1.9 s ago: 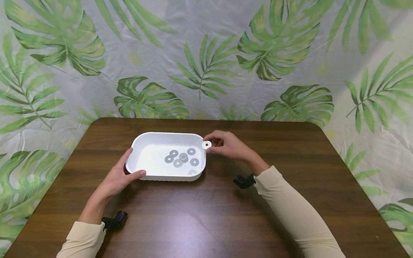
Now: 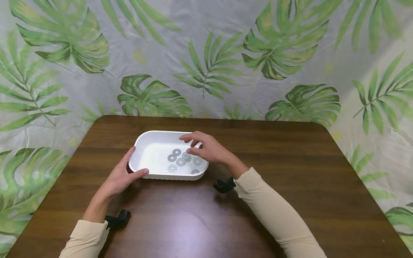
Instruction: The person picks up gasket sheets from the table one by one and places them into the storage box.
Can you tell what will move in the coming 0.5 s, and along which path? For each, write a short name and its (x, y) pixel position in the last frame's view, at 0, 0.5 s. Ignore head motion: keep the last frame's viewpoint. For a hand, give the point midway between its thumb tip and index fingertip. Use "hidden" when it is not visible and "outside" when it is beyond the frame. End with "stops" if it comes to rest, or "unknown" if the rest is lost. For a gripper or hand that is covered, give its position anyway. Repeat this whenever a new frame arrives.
right hand: (187, 146) (235, 155)

